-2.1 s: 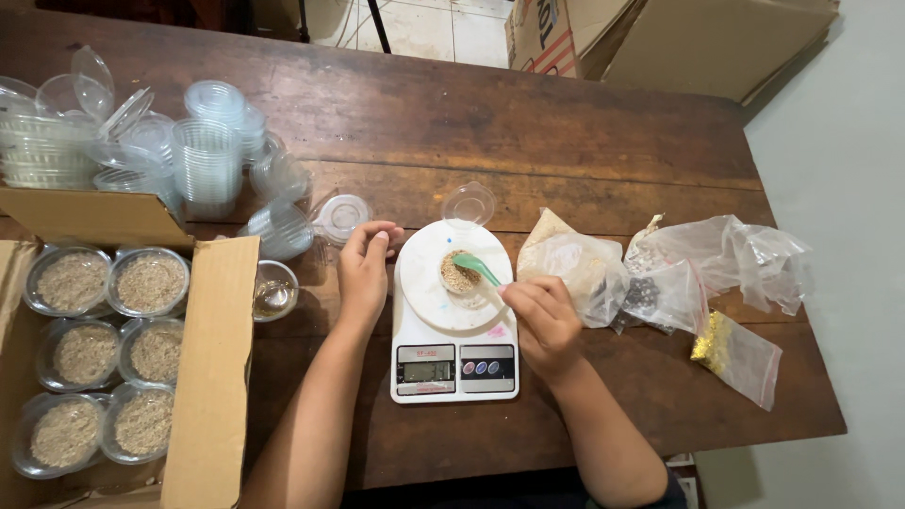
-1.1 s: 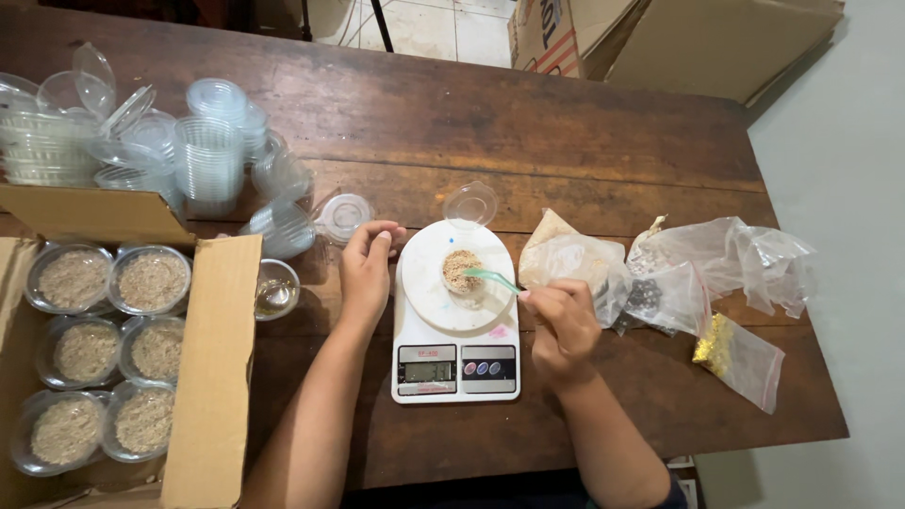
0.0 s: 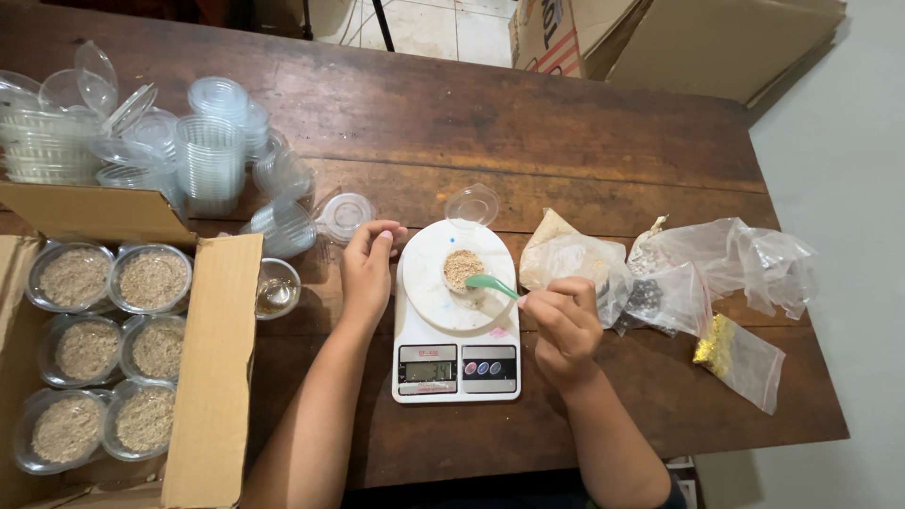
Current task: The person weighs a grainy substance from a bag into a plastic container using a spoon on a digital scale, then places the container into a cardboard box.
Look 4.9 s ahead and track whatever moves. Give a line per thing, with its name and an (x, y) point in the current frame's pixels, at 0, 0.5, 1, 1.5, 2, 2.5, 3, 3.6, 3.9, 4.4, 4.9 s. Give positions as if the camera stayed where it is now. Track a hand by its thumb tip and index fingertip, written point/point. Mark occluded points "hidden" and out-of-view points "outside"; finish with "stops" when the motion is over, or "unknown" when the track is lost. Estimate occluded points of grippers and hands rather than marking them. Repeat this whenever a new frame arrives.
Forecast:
green plastic spoon: (493, 283) (486, 270) (493, 276) (493, 282) (620, 299) (610, 283) (602, 269) (594, 271) (593, 275) (602, 304) (583, 285)
right hand: (531, 301)/(518, 304) (525, 298)/(506, 294) (526, 303)/(515, 301) (527, 307)/(513, 307) (644, 336)/(642, 325) (607, 280)/(595, 273) (619, 281)/(612, 275) (606, 272)/(597, 267) (620, 281)/(614, 275) (639, 317)/(635, 312) (632, 295)/(625, 288)

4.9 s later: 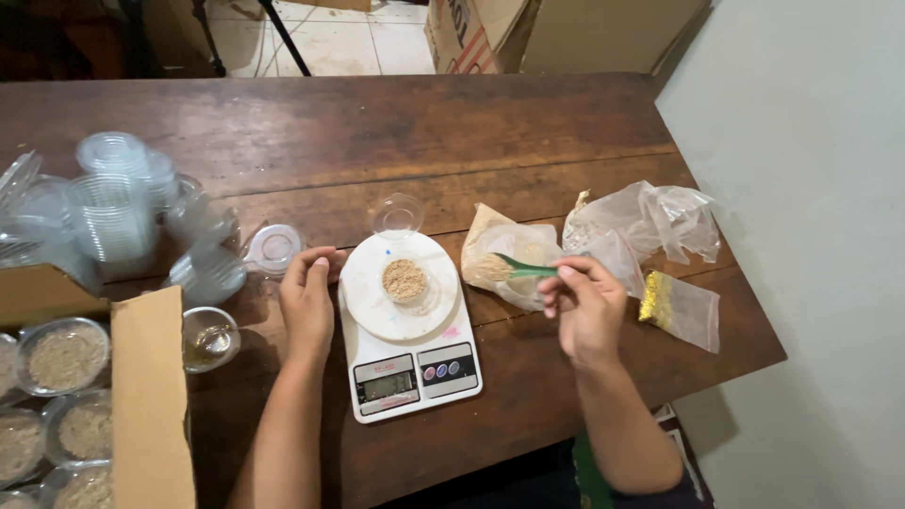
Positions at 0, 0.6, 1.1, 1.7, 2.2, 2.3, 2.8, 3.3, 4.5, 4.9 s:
green plastic spoon: (519, 267) (424, 272) (426, 271) (427, 266) (421, 269) (414, 267) (426, 270) (427, 277) (426, 285) (582, 254)
right hand: (564, 268)/(558, 262) (466, 270)/(459, 269) (466, 272)/(457, 270) (467, 278)/(457, 280) (466, 285)/(449, 284) (459, 286)/(443, 281) (474, 290)/(451, 283) (477, 291)/(450, 290) (478, 301)/(451, 295) (633, 271)/(628, 268)

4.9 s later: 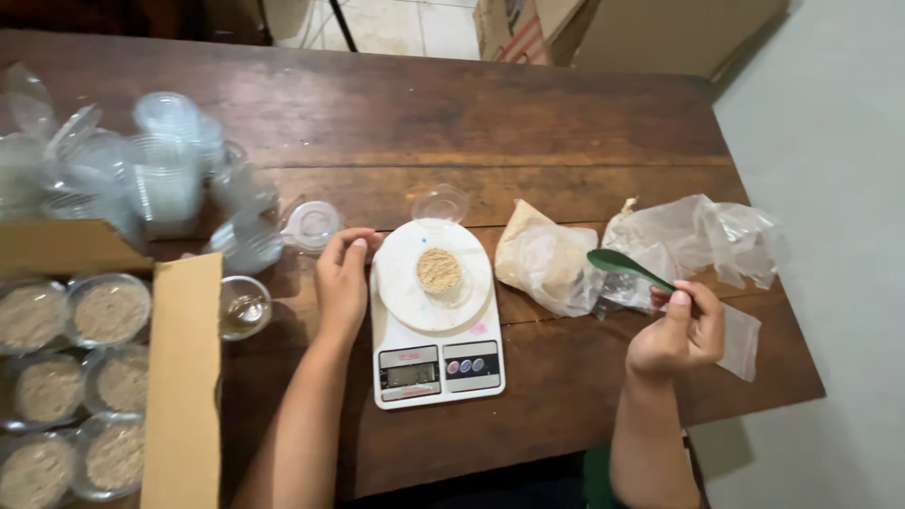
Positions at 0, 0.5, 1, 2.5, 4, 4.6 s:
green plastic spoon: (631, 266) (575, 248) (573, 256) (598, 286) (467, 256) (457, 263)
right hand: (686, 290)/(680, 286) (595, 266)/(579, 255) (587, 266)/(577, 258) (644, 298)/(638, 290) (511, 271)/(500, 270) (509, 274)/(488, 278)

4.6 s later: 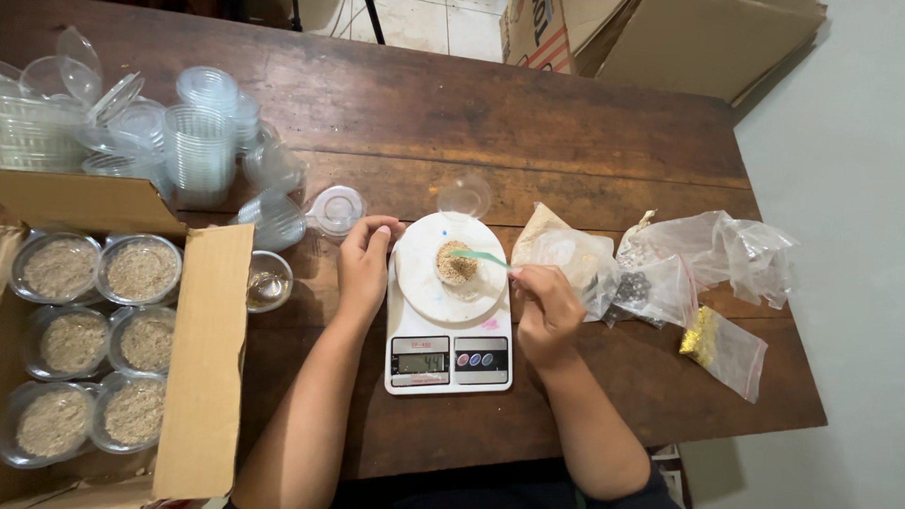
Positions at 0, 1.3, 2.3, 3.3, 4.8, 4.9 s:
green plastic spoon: (479, 256) (484, 263) (488, 257) (485, 255) hidden (597, 270)
left hand: (384, 229)/(397, 222) (385, 230)/(398, 223) (384, 230)/(397, 223) (384, 229)/(397, 221) (436, 262)/(418, 219) (460, 283)/(427, 217)
right hand: (530, 271)/(509, 273) (538, 276)/(512, 279) (538, 273)/(517, 275) (531, 280)/(510, 276) (569, 243)/(563, 227) (519, 220)/(524, 193)

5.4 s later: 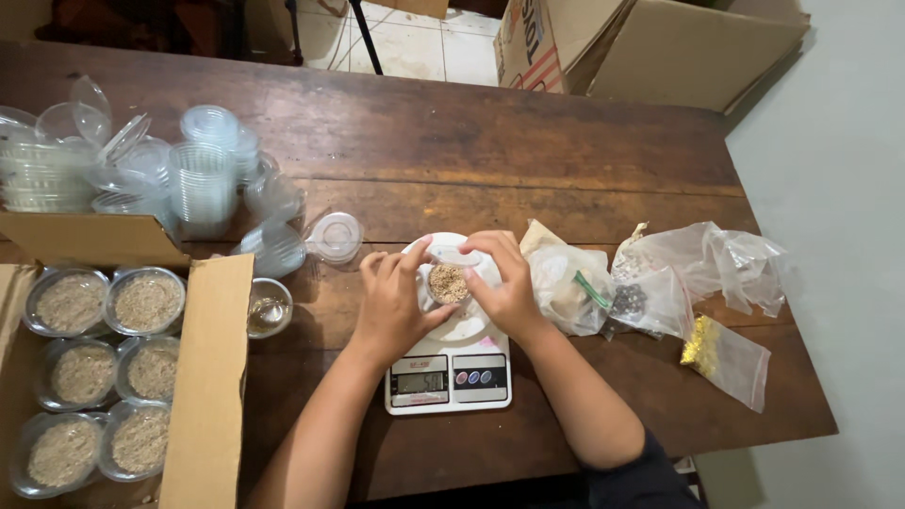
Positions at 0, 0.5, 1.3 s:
left hand: (453, 306)/(426, 237) (454, 296)/(439, 269) (463, 306)/(446, 277)
right hand: (463, 270)/(460, 250) (467, 278)/(465, 267) (465, 275)/(458, 257)

